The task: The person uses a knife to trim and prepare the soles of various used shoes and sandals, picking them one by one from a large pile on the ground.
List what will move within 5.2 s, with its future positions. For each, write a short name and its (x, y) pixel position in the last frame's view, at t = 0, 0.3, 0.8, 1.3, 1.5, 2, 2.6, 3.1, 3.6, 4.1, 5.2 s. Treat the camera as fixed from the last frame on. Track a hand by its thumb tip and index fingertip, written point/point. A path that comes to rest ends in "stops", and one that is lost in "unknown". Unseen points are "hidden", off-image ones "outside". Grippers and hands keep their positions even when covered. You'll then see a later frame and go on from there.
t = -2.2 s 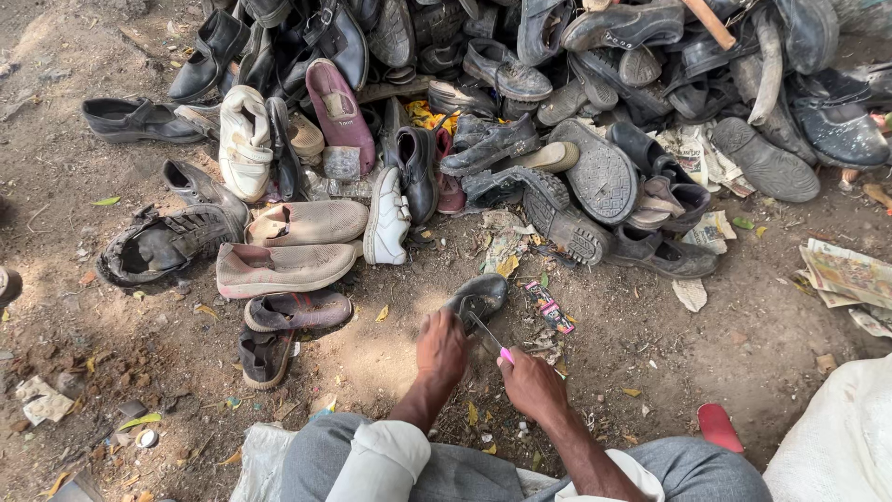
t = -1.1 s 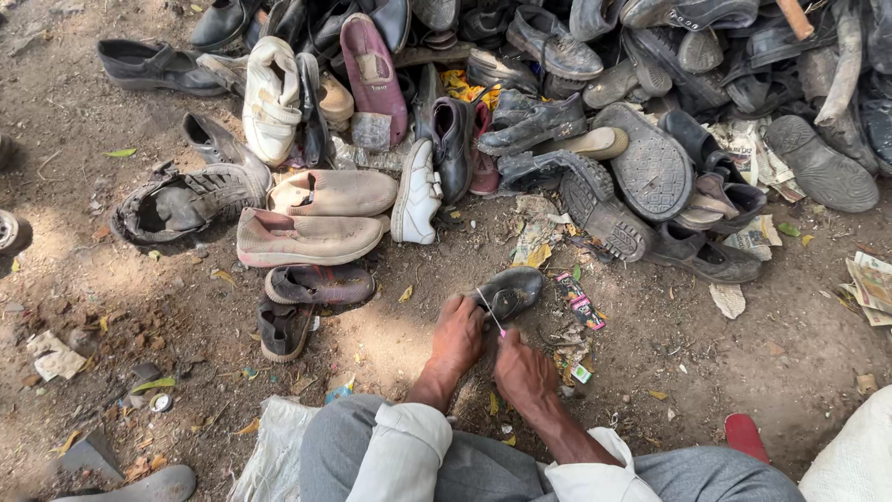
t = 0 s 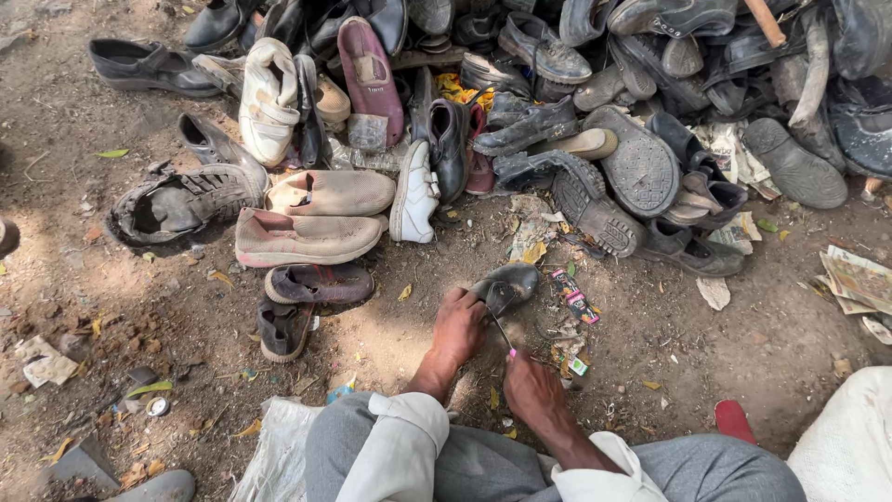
pink-handled knife: (509, 349) (511, 361) (506, 361) (503, 353) (500, 355) (504, 353) (501, 344) (498, 343) (495, 344) (497, 337) (471, 364)
left hand: (483, 322)/(480, 317) (486, 321)/(484, 313) (485, 325)/(485, 314) (476, 312)/(470, 310) (469, 307)/(477, 303) (481, 304)/(475, 304) (450, 308)/(445, 304) (295, 401)/(298, 390) (480, 319)/(478, 313) (489, 318)/(478, 314) (493, 297)/(488, 301)
right hand: (513, 362)/(517, 368) (514, 373)/(519, 376) (510, 377)/(513, 376) (507, 368)/(509, 369) (505, 370)/(507, 367) (513, 370)/(511, 373) (509, 369)/(509, 372) (504, 367)/(504, 373) (503, 360)/(502, 360) (504, 345)/(507, 340) (471, 362)/(466, 377)

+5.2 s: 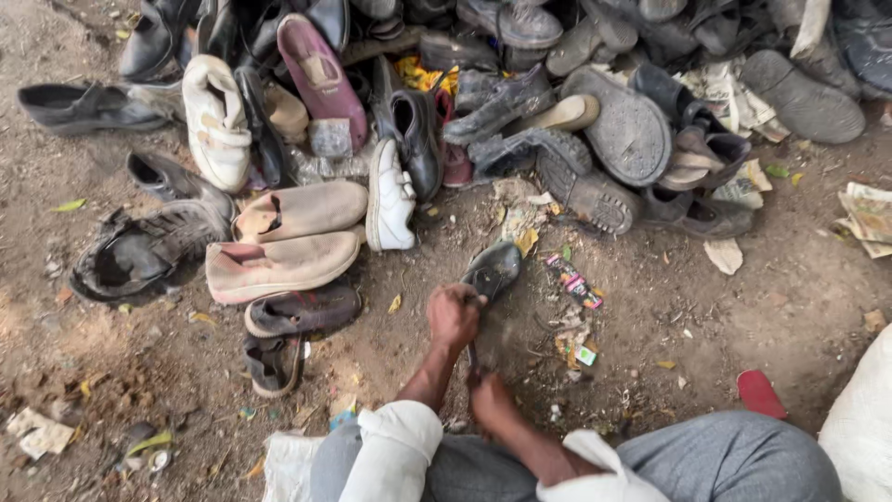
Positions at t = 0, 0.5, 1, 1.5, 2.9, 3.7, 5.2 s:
small black leather shoe: (486, 276) (482, 270) (475, 264) (476, 269) (470, 267) (469, 267) (455, 306)
pink-handled knife: (474, 364) (470, 358) hidden hidden (517, 336) (496, 353) (492, 358)
left hand: (484, 294)/(479, 298) (482, 291)/(479, 298) (479, 291)/(476, 295) (478, 289)/(477, 299) (513, 315)/(509, 307) (512, 299)/(510, 293) (498, 306)/(497, 300)
right hand: (473, 362)/(471, 377) (468, 362)/(463, 380) (469, 352)/(463, 364) (465, 346)/(461, 355) (510, 345)/(509, 361) (488, 352)/(487, 368) (482, 356)/(483, 366)

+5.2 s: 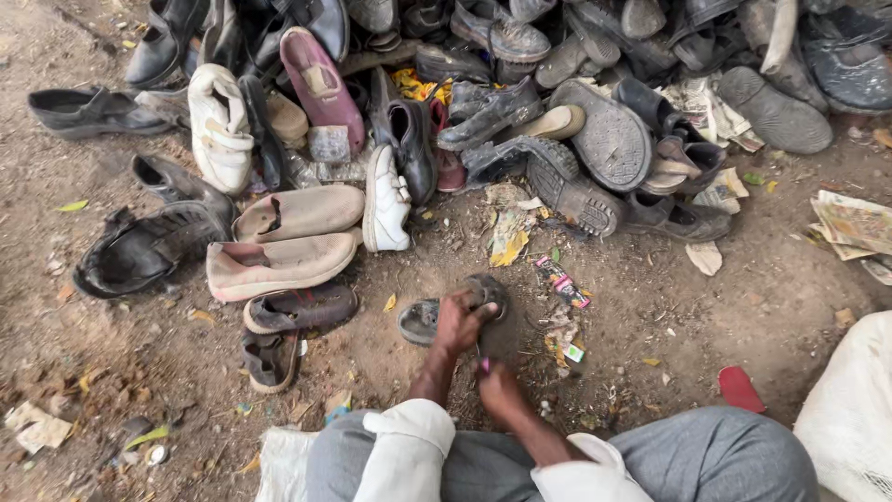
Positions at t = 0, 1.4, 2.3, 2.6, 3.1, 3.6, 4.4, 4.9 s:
small black leather shoe: (449, 311) (462, 299) (450, 291) (447, 295) (439, 307) (424, 310) (413, 336) (426, 334)
pink-handled knife: (485, 361) (488, 338) (489, 392) (487, 383) (484, 369) (485, 370) (485, 350) (482, 351)
left hand: (491, 310)/(491, 304) (482, 307)/(468, 297) (462, 291)/(453, 290) (455, 286)/(446, 291) (440, 298)/(424, 305) (482, 319)/(463, 313) (452, 297)/(433, 293) (456, 311)/(444, 303)
right hand: (475, 360)/(477, 370) (490, 340)/(493, 346) (487, 394)/(488, 415) (481, 411)/(475, 437) (478, 378)/(479, 392) (477, 376)/(484, 386) (480, 359)/(483, 370) (476, 360)/(479, 371)

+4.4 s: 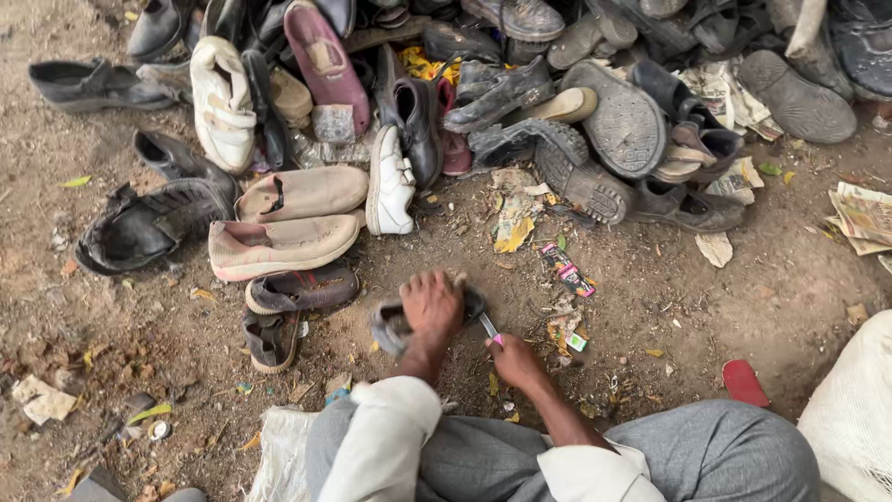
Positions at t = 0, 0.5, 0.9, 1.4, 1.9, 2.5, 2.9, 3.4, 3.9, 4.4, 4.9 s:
small black leather shoe: (422, 318) (436, 317) (438, 316) (437, 320) (454, 321) (454, 319) (457, 320) (456, 318) (454, 321) (452, 306) (451, 297)
pink-handled knife: (493, 335) (491, 336) (479, 341) (455, 374) (481, 335) (484, 348) (487, 356) (485, 366) (501, 344) (494, 332) (503, 327)
left hand: (464, 281)/(444, 276) (467, 295)/(455, 287) (466, 292)/(452, 283) (464, 289)/(451, 284) (467, 281)/(431, 271) (473, 283)/(439, 265) (475, 284)/(441, 264) (463, 272)/(438, 263) (436, 295)/(423, 280) (467, 326)/(442, 282) (472, 328)/(441, 276)
right hand: (489, 344)/(491, 355) (484, 345)/(487, 356) (470, 350)/(468, 363) (448, 373)/(448, 388) (476, 341)/(483, 356) (476, 353)/(485, 370) (479, 362)/(486, 378) (484, 373)/(491, 385) (504, 358)/(507, 340) (500, 339)/(499, 347) (492, 319)/(494, 322)

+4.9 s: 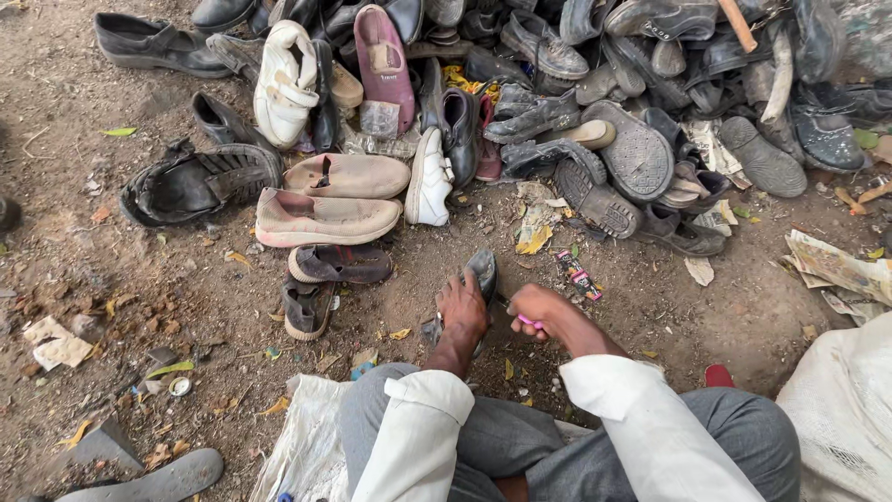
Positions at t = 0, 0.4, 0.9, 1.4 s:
pink-handled knife: (521, 319) (518, 327) (533, 323) (494, 325)
left hand: (489, 320)/(465, 270) (495, 316)/(471, 274) (475, 299)/(468, 275) (461, 291)/(450, 265)
right hand: (513, 311)/(513, 315) (523, 331)/(509, 325) (534, 329)/(521, 321) (515, 344)/(499, 324)

